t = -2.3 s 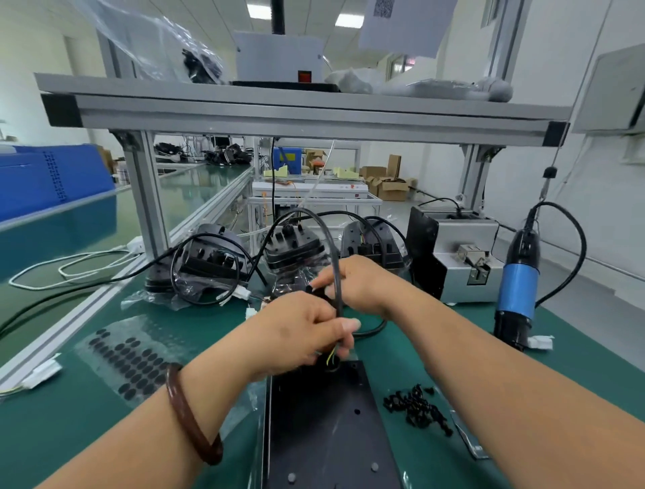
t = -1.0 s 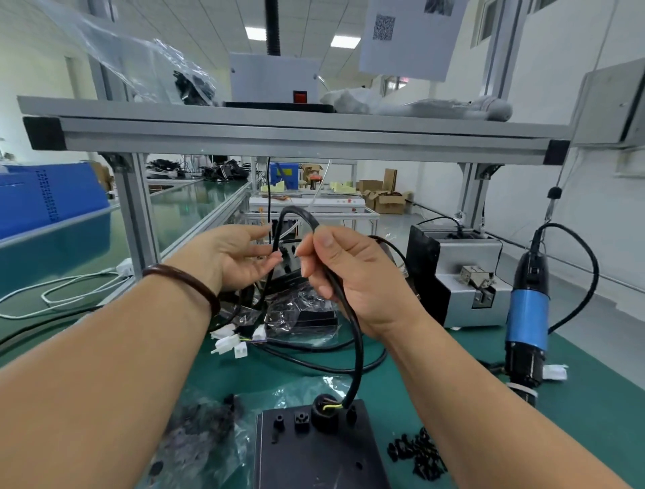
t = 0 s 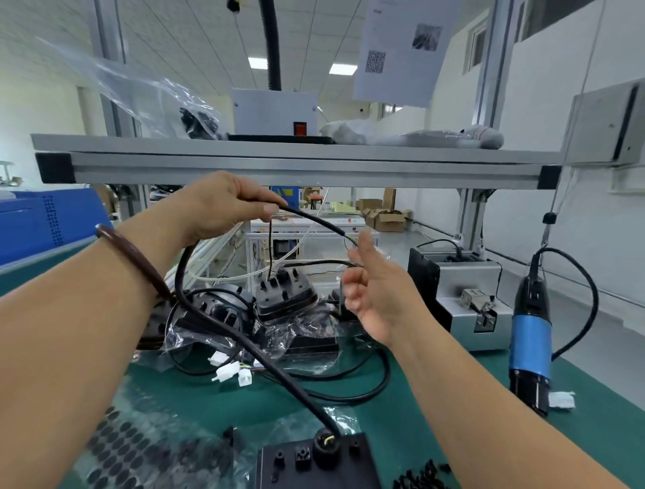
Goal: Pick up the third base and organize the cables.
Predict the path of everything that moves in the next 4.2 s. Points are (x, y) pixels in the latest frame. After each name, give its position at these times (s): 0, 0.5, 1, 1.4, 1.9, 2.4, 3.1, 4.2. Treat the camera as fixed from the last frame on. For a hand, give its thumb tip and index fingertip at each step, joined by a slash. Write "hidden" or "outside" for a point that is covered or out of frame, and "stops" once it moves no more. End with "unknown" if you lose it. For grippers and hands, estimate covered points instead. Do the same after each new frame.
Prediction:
black cable with white connector: (202, 230) (191, 244) (200, 344) (256, 369) (247, 368) (162, 417) (182, 399) (203, 350)
clear sheet of black round pads: (141, 449) (141, 449) (141, 449) (141, 449) (141, 449) (141, 449) (168, 480) (213, 363)
left hand: (276, 211)/(288, 206) (289, 220)/(299, 214) (322, 260)/(341, 235) (311, 430)/(335, 405) (289, 446)/(289, 444) (121, 380)/(133, 374) outside/(206, 419) (237, 356)/(225, 339)
right hand: (363, 231)/(343, 255) (387, 232)/(384, 233) (369, 295)/(371, 295) (349, 328)/(343, 316) (293, 438)/(294, 436) (296, 447)/(293, 462) (299, 449)/(296, 463) (298, 448)/(295, 455)

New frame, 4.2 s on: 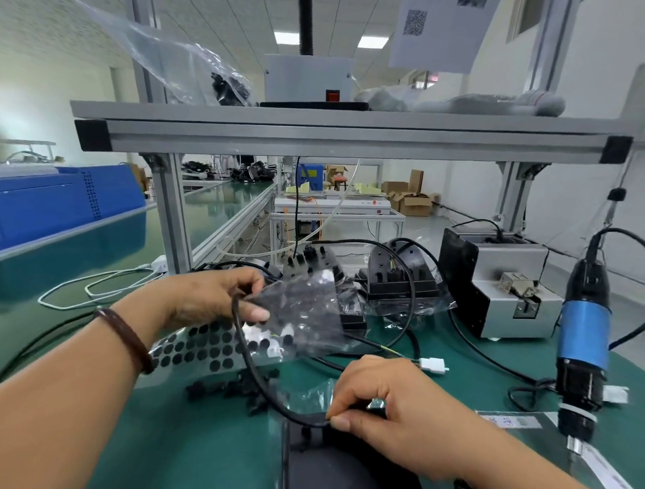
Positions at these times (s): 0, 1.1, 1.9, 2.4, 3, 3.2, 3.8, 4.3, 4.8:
black cable with white connector: (237, 318) (301, 323) (301, 324) (299, 328) (338, 325) (336, 325) (299, 336) stops
clear sheet of black round pads: (247, 331) (208, 369) stops
small black cable clip: hidden hidden hidden hidden (320, 368) (326, 376) (331, 372) (327, 397) (329, 404)
left hand: (268, 326)/(256, 309) (248, 362)/(251, 368) (204, 367)/(208, 359) (234, 379)/(228, 385) (327, 350)/(315, 369) (330, 363)/(320, 352) (324, 432)/(316, 415) (318, 416)/(315, 421) (320, 419)/(320, 419)
right hand: (330, 419)/(327, 425) (328, 419)/(327, 426) (328, 419)/(327, 424) (330, 419)/(328, 427) (325, 410)/(326, 412) (323, 383)/(331, 383) (326, 364)/(327, 362) (319, 383)/(319, 389) (320, 390)/(321, 395)

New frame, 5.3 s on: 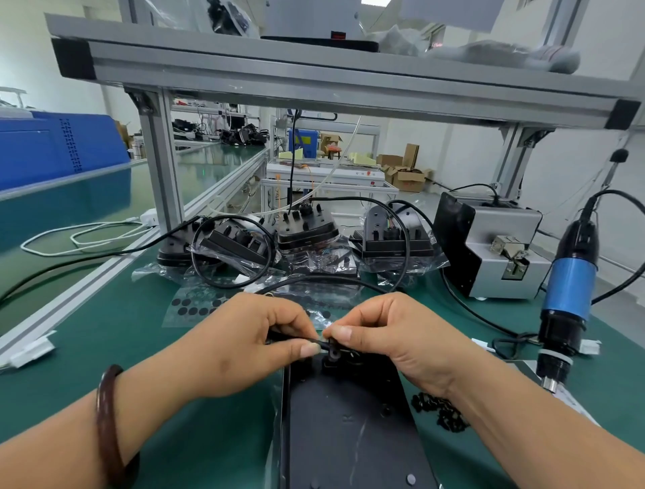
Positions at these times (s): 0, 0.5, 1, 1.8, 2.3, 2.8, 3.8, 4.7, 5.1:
black cable with white connector: (297, 278) (305, 277) (315, 277) (300, 279) (314, 275) (306, 278) (296, 281) stops
small black screw: hidden hidden hidden hidden hidden (406, 373) (329, 338) stops
left hand: (318, 348)/(322, 343) (327, 355)/(346, 340) (326, 351)/(341, 343) (330, 374)/(342, 348) (335, 362)/(343, 349) (334, 357)/(344, 338) (337, 351)/(342, 341) (328, 346)/(334, 342) (326, 347)/(326, 346)
right hand: (326, 335)/(325, 342) (389, 306)/(389, 309) (423, 381)/(427, 381) (407, 337)/(416, 348) (399, 346)/(402, 350) (395, 364)/(418, 371) (329, 339)/(330, 345) stops

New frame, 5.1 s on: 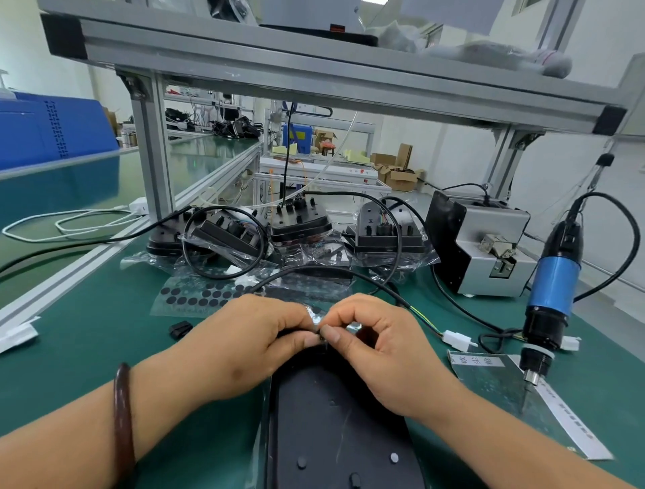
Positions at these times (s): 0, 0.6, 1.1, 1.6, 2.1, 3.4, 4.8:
black cable with white connector: (290, 269) (283, 270) (296, 272) (288, 273) (282, 275) (272, 278) (290, 280)
small black screw: (321, 331) (310, 345) (313, 345) (316, 342) (317, 341) (318, 347) (323, 339)
left hand: (318, 338)/(317, 336) (302, 344)/(318, 342) (311, 347)/(334, 333) (313, 339)/(316, 349) (307, 341)/(319, 341) (313, 327)/(331, 319) (328, 360)/(314, 348)
right hand: (322, 332)/(319, 334) (318, 347)/(312, 349) (324, 342)/(324, 344) (323, 344)/(323, 349) (323, 339)/(321, 343) (324, 349)/(336, 358) (335, 327)/(331, 337)

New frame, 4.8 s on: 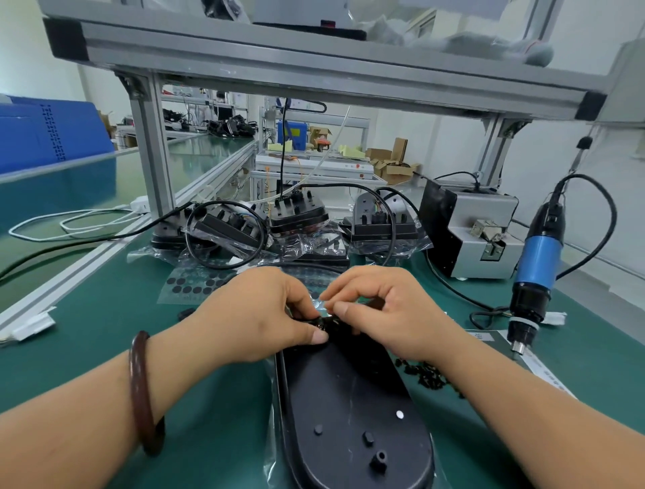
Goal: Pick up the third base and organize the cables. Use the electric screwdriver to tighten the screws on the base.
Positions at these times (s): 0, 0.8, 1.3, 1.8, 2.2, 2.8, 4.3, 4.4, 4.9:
black cable with white connector: (290, 263) (298, 268) (295, 266) (281, 265) (272, 265) stops
blue and black electric screwdriver: (539, 262) (541, 255) (563, 222) (451, 159) (391, 169) (384, 168) (380, 171) (381, 171) (366, 169)
left hand: (328, 336)/(315, 325) (330, 336)/(316, 326) (329, 336)/(315, 328) (331, 337)/(317, 328) (327, 333)/(317, 321) (328, 332)/(317, 321) (329, 332)/(324, 311) stops
right hand: (333, 305)/(330, 315) (512, 247)/(562, 260) (515, 219)/(536, 223) (396, 153)/(419, 154) (341, 169)/(363, 159) (334, 171)/(353, 158) (330, 175)/(346, 159) (331, 176)/(348, 163) (308, 185)/(319, 147)

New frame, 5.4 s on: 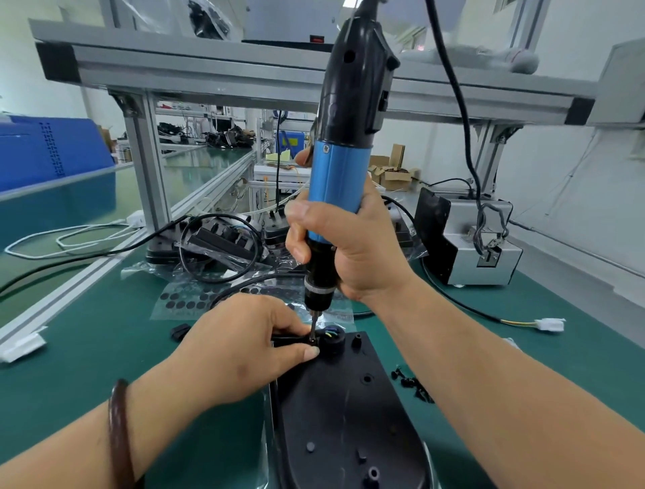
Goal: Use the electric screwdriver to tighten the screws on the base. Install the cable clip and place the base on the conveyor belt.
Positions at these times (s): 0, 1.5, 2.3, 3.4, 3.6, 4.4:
black plastic base: (345, 413) (282, 433) (334, 407) stops
black cable with white connector: (267, 276) (264, 275) (334, 277) (346, 278) stops
clear sheet of black round pads: (222, 297) (222, 297) (222, 297) (222, 297) (222, 297) (264, 298)
small black cable clip: (312, 340) (317, 345) (326, 338) (323, 342) stops
blue and black electric screwdriver: (338, 184) (376, 145) (500, 247) (499, 269) stops
left hand: (319, 348)/(308, 334) (317, 360)/(325, 333) (346, 345)/(352, 312) (206, 333)/(212, 332) (210, 282)/(233, 283) (309, 318)/(297, 272)
right hand: (285, 210)/(294, 166) (308, 183)/(318, 154) (472, 239)/(472, 243) (491, 245)/(493, 269) (488, 247)/(494, 264) (492, 249)/(502, 262)

